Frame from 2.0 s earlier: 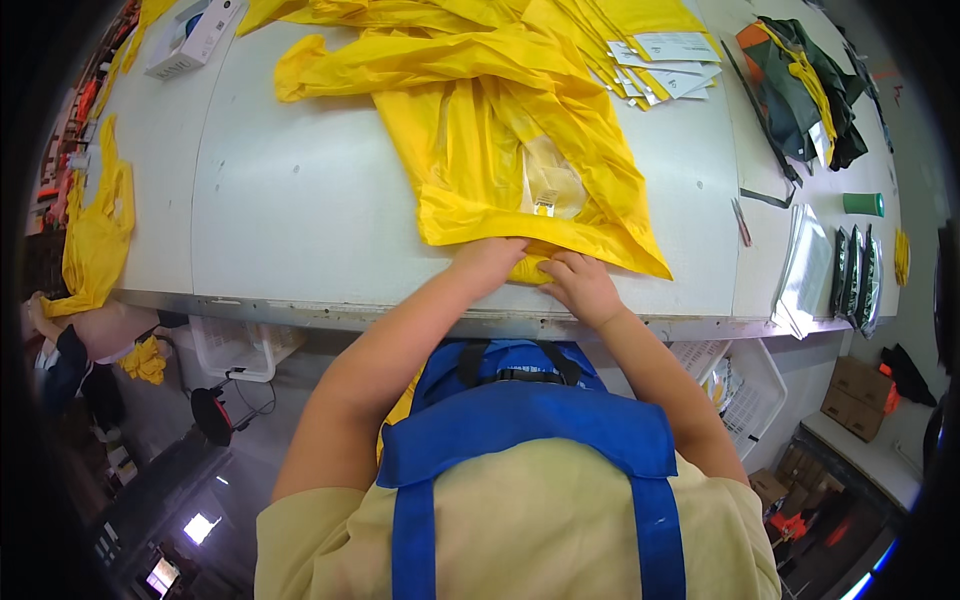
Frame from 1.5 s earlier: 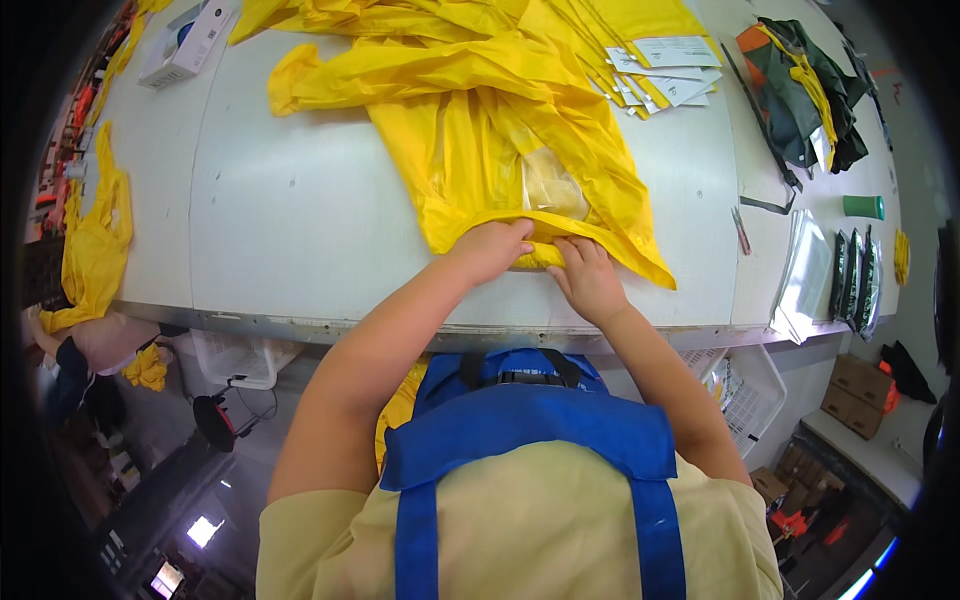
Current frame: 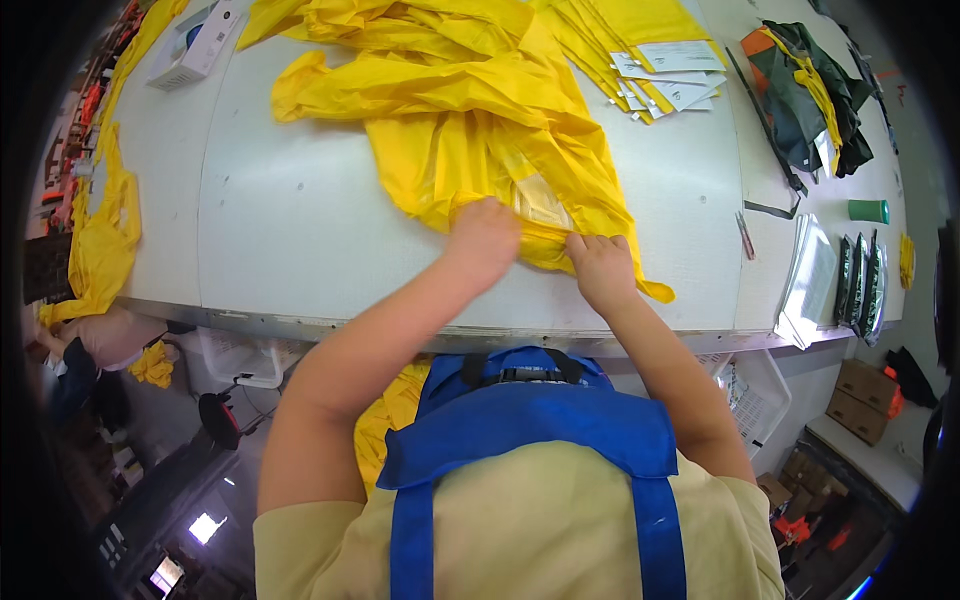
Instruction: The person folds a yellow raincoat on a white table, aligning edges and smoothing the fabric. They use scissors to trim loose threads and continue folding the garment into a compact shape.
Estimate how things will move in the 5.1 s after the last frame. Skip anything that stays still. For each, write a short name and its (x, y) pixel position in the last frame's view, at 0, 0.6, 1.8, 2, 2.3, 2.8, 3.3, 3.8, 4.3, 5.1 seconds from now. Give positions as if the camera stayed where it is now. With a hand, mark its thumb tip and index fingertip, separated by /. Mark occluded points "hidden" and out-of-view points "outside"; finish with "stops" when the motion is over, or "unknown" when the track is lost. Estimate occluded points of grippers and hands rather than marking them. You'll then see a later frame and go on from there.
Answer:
yellow raincoat: (480, 120) (482, 118) (486, 120) (487, 119) (484, 119) (483, 119) (484, 119) (497, 130) (522, 145) (481, 146)
small thread snips: (746, 235) (746, 235) (746, 235) (746, 235) (746, 235) (746, 235) (746, 235) (746, 235) (746, 235) (734, 198)
left hand: (507, 246)/(512, 233) (577, 272)/(579, 263) (585, 283)/(580, 279) (586, 283)/(580, 279) (583, 281)/(578, 278) (579, 279)/(577, 278) (577, 272)/(572, 273) (472, 223)/(455, 207) (617, 278)/(616, 266) (438, 260)/(429, 232)
right hand: (578, 257)/(576, 253) (603, 276)/(606, 266) (606, 275)/(611, 264) (611, 268)/(608, 272) (620, 255)/(621, 261) (654, 344)/(653, 352) (595, 284)/(600, 280) (627, 288)/(633, 281) (707, 236)/(703, 243) (722, 216)/(723, 210)

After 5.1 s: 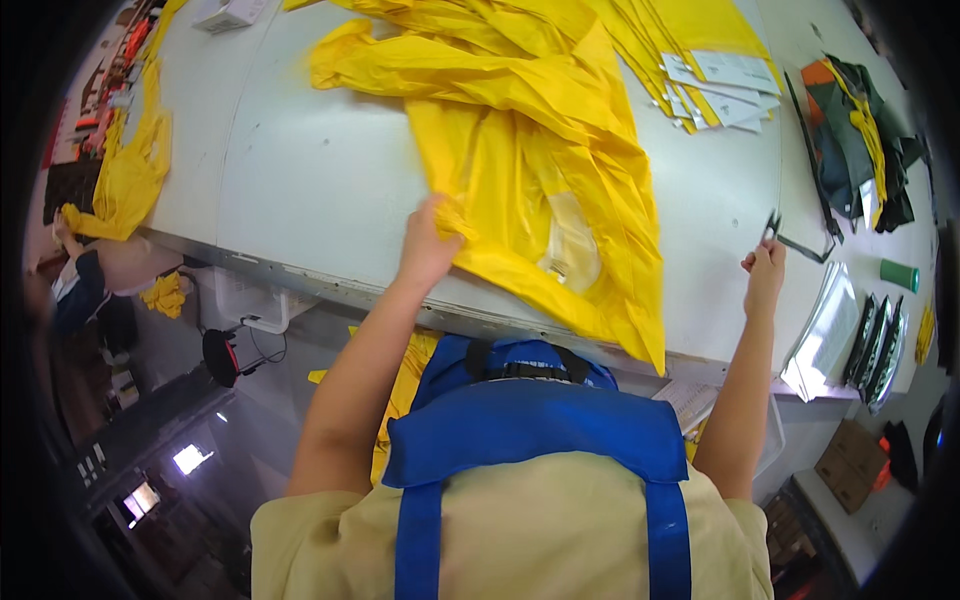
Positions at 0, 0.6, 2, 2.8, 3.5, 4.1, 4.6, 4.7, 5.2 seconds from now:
yellow raincoat: (518, 127) (518, 134) (542, 167) (543, 168) (534, 187) (541, 184) (542, 182) (542, 179) (548, 169)
small thread snips: (770, 232) (503, 212) (730, 308) (587, 364) (607, 383) (602, 349) (675, 325) (627, 298) (670, 297)
left hand: (455, 234)/(450, 205) (442, 232)/(429, 222) (553, 323)/(588, 314) (540, 295)/(525, 202) (556, 330)/(518, 204) (558, 332)/(523, 205) (559, 336)/(541, 225) (561, 338)/(563, 257) (520, 297)/(536, 251)
right hand: (754, 249)/(755, 243) (486, 219)/(495, 209) (689, 262)/(685, 228) (599, 325)/(596, 314) (579, 327)/(588, 322) (605, 346)/(634, 323) (641, 327)/(675, 280) (625, 312)/(655, 252) (647, 290)/(689, 251)

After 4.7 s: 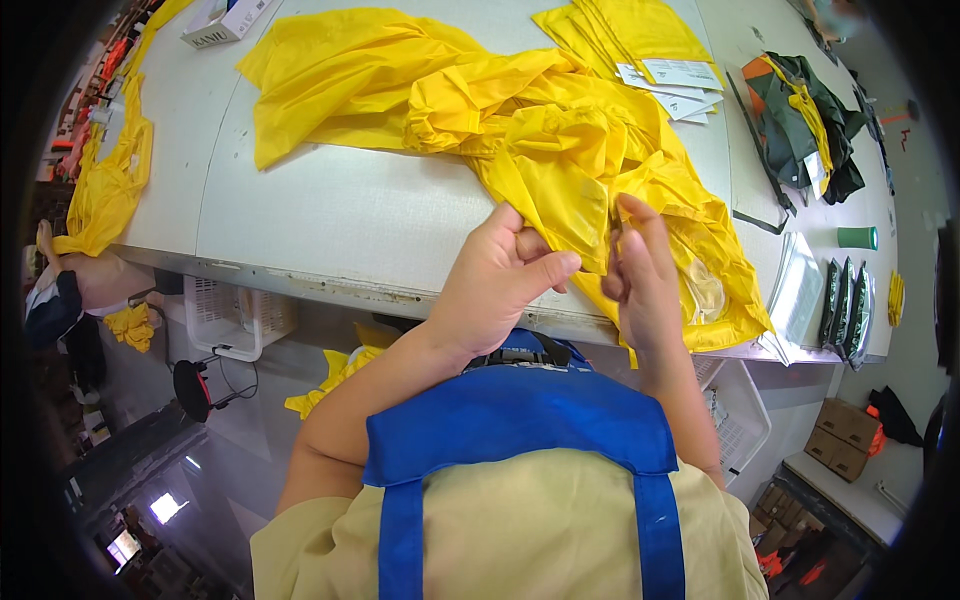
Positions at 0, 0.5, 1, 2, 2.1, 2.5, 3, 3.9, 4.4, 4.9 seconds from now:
small thread snips: (617, 225) (651, 225) (615, 272) (595, 262) (602, 262) (614, 267) (650, 282) (615, 241) (602, 228) (622, 195)
left hand: (569, 259)/(558, 197) (527, 228)/(535, 195) (564, 264)/(536, 192) (559, 248)/(526, 181) (556, 247)/(524, 181) (551, 247)/(517, 184) (554, 246)/(524, 182) (569, 292)/(559, 224) (552, 321)/(568, 307) (457, 153)/(458, 137)
right hand: (615, 244)/(630, 199) (628, 231)/(658, 196) (582, 271)/(586, 254) (583, 283)/(610, 256) (588, 282)/(614, 257) (594, 287)/(623, 255) (598, 278)/(627, 223) (592, 253)/(580, 222) (587, 250)/(584, 222) (662, 102)/(657, 88)

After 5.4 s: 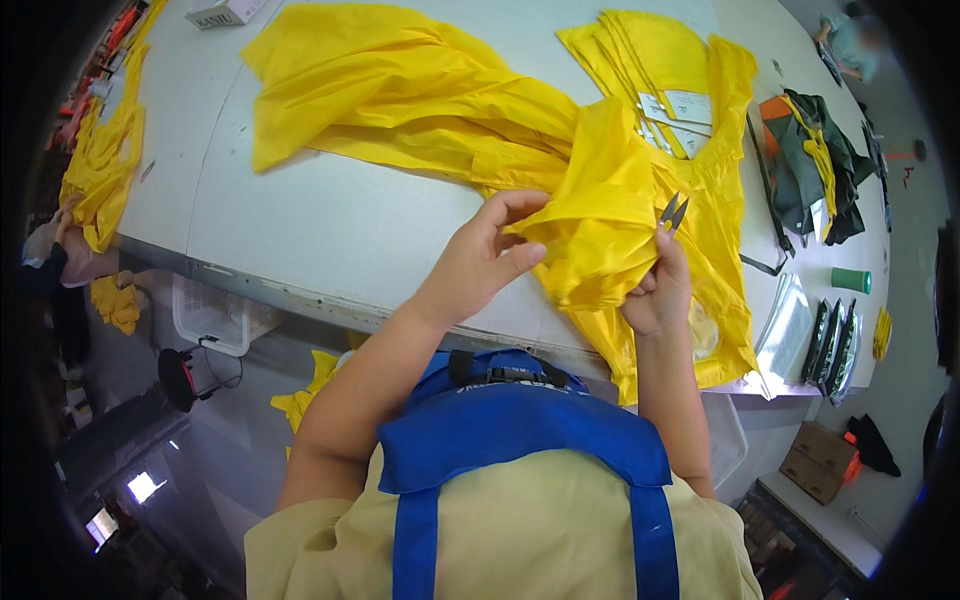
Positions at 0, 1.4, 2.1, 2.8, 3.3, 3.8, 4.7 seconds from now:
yellow raincoat: (570, 172) (583, 208) (582, 210) (582, 205) (580, 205) (582, 196) (572, 188)
small thread snips: (670, 217) (660, 364) (614, 321) (619, 316) (617, 319) (644, 376) (698, 267)
left hand: (544, 247)/(545, 201) (572, 327)/(570, 324) (571, 325)/(569, 326) (577, 337)/(562, 321) (579, 326)/(553, 307) (606, 268)/(586, 229) (600, 323)/(615, 292)
right hand: (660, 229)/(633, 215) (608, 338)/(622, 327) (603, 353)/(628, 310) (607, 348)/(630, 303) (611, 355)/(638, 305) (609, 355)/(630, 332) (648, 261)/(667, 267)

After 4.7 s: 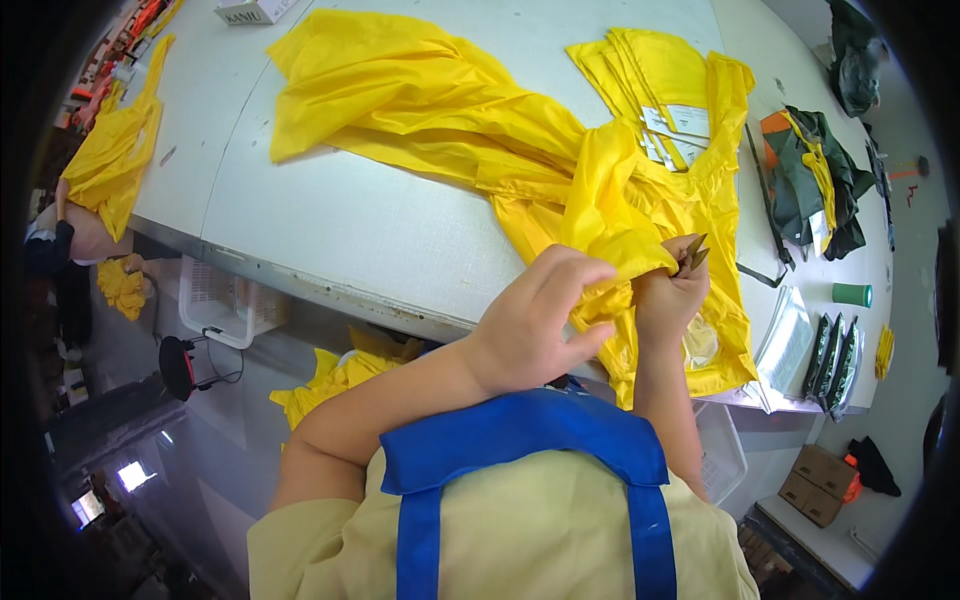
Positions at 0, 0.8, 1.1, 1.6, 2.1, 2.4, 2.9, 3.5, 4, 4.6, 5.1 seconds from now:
yellow raincoat: (570, 180) (556, 174) (534, 155) (482, 213) (479, 216) (487, 219) (522, 171) (518, 172) (538, 159) (531, 120) (482, 159)
small thread snips: (690, 258) (635, 186) (609, 220) (558, 367) (535, 389) (563, 227) (690, 56) (611, 168) (681, 234) (694, 221) (704, 210)
left hand: (595, 303)/(607, 268) (439, 152)/(437, 155) (415, 153)/(409, 132) (334, 262)/(330, 233) (393, 300)/(415, 273) (392, 321)/(405, 289) (394, 177)/(393, 150) (376, 170)/(377, 160) (359, 182)/(361, 167) (521, 133)/(521, 93) (321, 215)/(343, 192)
right hand: (642, 253)/(661, 258) (625, 190)/(624, 174) (609, 230)/(618, 217) (567, 368)/(560, 359) (551, 398)/(541, 377) (565, 233)/(570, 214) (677, 64)/(680, 65) (623, 169)/(619, 160) (656, 221)/(662, 215) (603, 169)/(626, 118) (686, 221)/(686, 196)

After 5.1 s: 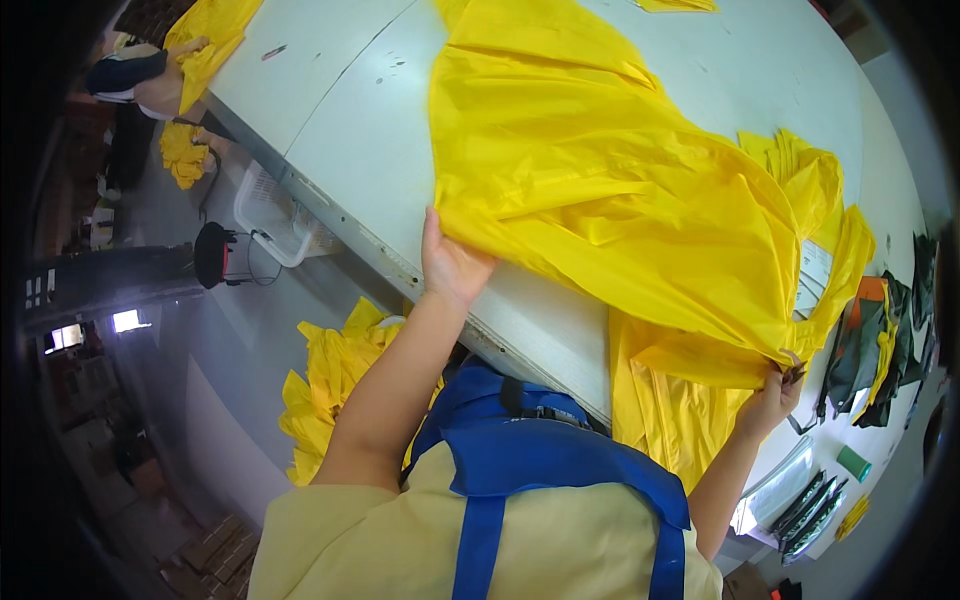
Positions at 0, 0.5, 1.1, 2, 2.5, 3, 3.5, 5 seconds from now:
yellow raincoat: (638, 232) (660, 231) (675, 252) (686, 224) (704, 222) (759, 258) (730, 249) (645, 271)
small thread snips: (792, 369) (789, 371) (783, 374) hidden hidden hidden (649, 313) (724, 375)
left hand: (441, 208)/(471, 188) (585, 320)/(618, 291) (570, 199)/(614, 171) (467, 129)/(487, 122) (508, 131)/(507, 128) (689, 87)/(709, 39) (649, 209)/(641, 198) (665, 391)/(676, 369)
right hand: (773, 370)/(785, 349) (758, 363)/(774, 329) (757, 376)/(747, 365) (868, 401)/(869, 377) (909, 434)/(915, 418) unknown

